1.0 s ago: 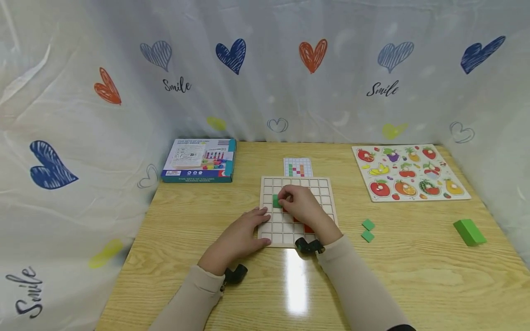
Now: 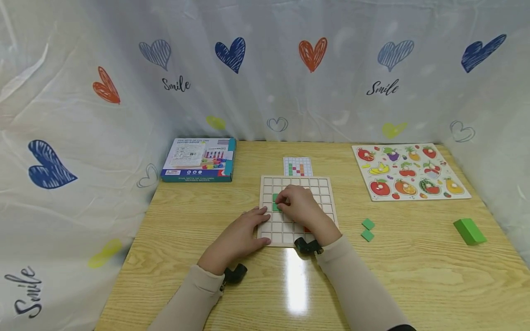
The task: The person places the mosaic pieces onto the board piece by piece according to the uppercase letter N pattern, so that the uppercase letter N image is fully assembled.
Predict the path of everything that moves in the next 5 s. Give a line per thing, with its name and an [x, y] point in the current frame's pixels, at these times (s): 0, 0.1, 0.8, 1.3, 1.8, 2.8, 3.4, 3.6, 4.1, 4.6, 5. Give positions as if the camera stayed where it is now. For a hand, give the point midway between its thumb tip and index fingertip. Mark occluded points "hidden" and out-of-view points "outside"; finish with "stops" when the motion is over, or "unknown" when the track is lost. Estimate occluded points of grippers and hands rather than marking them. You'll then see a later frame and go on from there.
green square mosaic tile: [369, 224] [369, 224] [369, 224] [369, 224] [366, 225] [362, 212] [291, 214] [280, 212] [276, 216] stops
right hand: [275, 205] [275, 205] [324, 187] [351, 206] [366, 224] [359, 212] [290, 212] [280, 210] [274, 215] stops

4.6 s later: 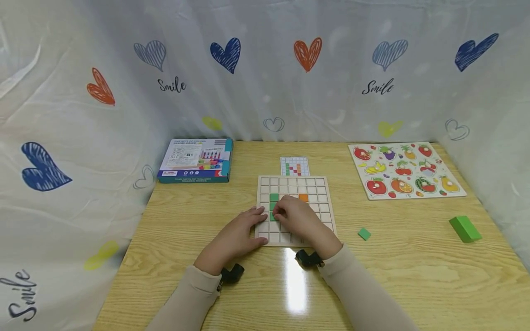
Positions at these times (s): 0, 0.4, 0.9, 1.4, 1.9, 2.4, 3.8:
green square mosaic tile: [364, 234] [364, 234] [364, 234] [364, 234] [364, 235] [364, 229] [274, 223]
right hand: [273, 218] [272, 218] [273, 217] [333, 208] [361, 227] [361, 233] [273, 222]

